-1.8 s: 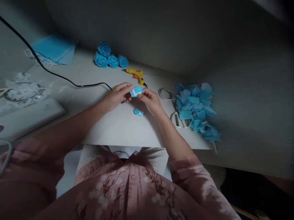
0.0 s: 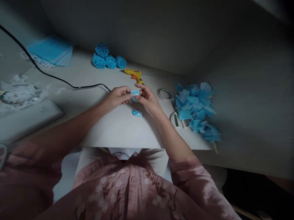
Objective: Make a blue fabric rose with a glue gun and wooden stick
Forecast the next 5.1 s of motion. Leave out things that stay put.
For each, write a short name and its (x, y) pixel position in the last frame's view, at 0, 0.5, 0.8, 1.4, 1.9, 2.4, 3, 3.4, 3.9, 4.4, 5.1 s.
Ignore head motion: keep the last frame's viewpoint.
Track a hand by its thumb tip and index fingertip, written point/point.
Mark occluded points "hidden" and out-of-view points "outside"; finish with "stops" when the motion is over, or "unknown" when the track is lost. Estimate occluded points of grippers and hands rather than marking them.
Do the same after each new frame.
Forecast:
blue fabric petal: (135, 95) (135, 96) (133, 90) (135, 93) (133, 88) (134, 90) (133, 89) (135, 91) (132, 86) (133, 87) (136, 93)
left hand: (135, 97)/(131, 96) (133, 97)/(130, 96) (133, 92)/(128, 91) (136, 98)/(133, 95) (133, 93)/(129, 93) (133, 93)/(129, 94) (131, 91)/(126, 91) (134, 94)/(128, 93) (131, 89)/(124, 91) (133, 90)/(126, 91) (135, 94)/(129, 95)
right hand: (133, 96)/(134, 86) (137, 93)/(136, 83) (137, 92)/(135, 85) (137, 92)/(138, 82) (140, 90)/(138, 92) (138, 91)/(138, 96) (140, 89)/(139, 89) (138, 90)/(140, 95) (145, 86)/(142, 83) (138, 89)/(136, 90) (136, 92)/(136, 89)

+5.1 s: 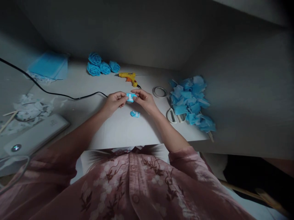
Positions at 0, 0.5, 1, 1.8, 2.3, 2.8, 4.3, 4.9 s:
blue fabric petal: (131, 97) (131, 99) (130, 97) (128, 91) (130, 92) (128, 95) (131, 95) (131, 97)
right hand: (131, 97)/(131, 93) (131, 96)/(132, 98) (134, 92)/(133, 89) (129, 97)/(130, 98) (130, 95)/(133, 99) (129, 97)/(132, 100) (129, 99)/(132, 102) (129, 100)/(131, 102)

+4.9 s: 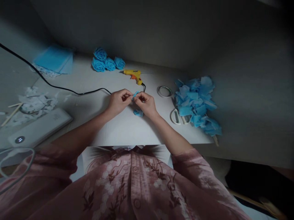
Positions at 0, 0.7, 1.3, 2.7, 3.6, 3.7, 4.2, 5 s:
blue fabric petal: (135, 95) (135, 94) (134, 91) (140, 87) (130, 96) (130, 96) (132, 99) (134, 96)
right hand: (133, 98)/(135, 100) (134, 96)/(136, 99) (133, 97)/(136, 99) (141, 91)/(143, 94) (132, 98)/(134, 100) (133, 96)/(133, 98) (135, 95)/(134, 98) (138, 92)/(136, 93)

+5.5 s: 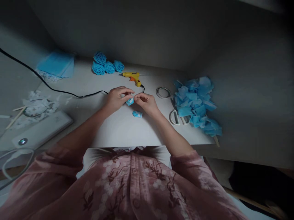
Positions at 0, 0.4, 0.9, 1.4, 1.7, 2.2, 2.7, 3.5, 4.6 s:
blue fabric petal: (130, 101) (136, 92) (133, 93) (132, 93) (135, 90) (134, 89) (134, 90) (135, 91) (136, 88)
left hand: (133, 95)/(134, 94) (134, 92)/(133, 93) (131, 95)/(127, 96) (128, 91)/(125, 92) (129, 92)/(128, 94) (133, 97)/(133, 96) (132, 97)/(132, 96) (132, 96)/(132, 96) (128, 93)/(128, 94)
right hand: (133, 99)/(134, 101) (140, 91)/(140, 95) (140, 91)/(138, 95) (136, 96)/(137, 98) (138, 93)/(138, 96) (135, 94)/(135, 97) (134, 96)/(134, 98) (134, 96)/(134, 99) (139, 91)/(140, 95)

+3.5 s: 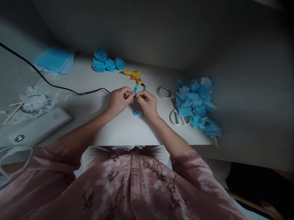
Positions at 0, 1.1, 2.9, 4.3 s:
blue fabric petal: (136, 89) (137, 87) (141, 82) (123, 90)
white tape backing strip: hidden (132, 90) (18, 102) hidden
left hand: (132, 95)/(132, 95) (128, 91)/(128, 92) (44, 93)/(50, 87) (118, 87)/(117, 89)
right hand: (135, 94)/(135, 98) (140, 89)/(141, 93) (143, 88)/(143, 92) (142, 88)/(138, 88)

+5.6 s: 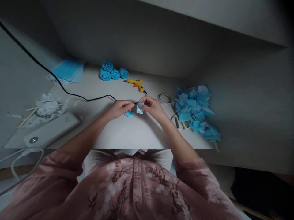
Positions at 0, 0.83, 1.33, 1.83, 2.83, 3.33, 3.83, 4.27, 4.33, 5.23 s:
blue fabric petal: (140, 108) (134, 100) (135, 101) (136, 103) (135, 100) (134, 101) (136, 101) (136, 101) (136, 101) (141, 96)
white tape backing strip: hidden (133, 102) (134, 104) (136, 104) (135, 102) hidden hidden hidden hidden (118, 89)
left hand: (134, 106)/(132, 109) (132, 102)/(128, 102) (133, 102)/(130, 104) (134, 104)/(131, 106) (131, 103)/(130, 105) (132, 105)/(132, 106) (132, 106)/(132, 107) (132, 106)/(132, 107) (132, 106)/(132, 107) (115, 91)/(115, 93)
right hand: (137, 105)/(139, 104) (141, 94)/(137, 95) (137, 102)/(139, 106) (133, 105)/(139, 109) (137, 101)/(139, 104) (135, 103)/(136, 106) (134, 104)/(136, 107) (135, 104)/(136, 107) (134, 104)/(136, 107) (144, 97)/(145, 101)

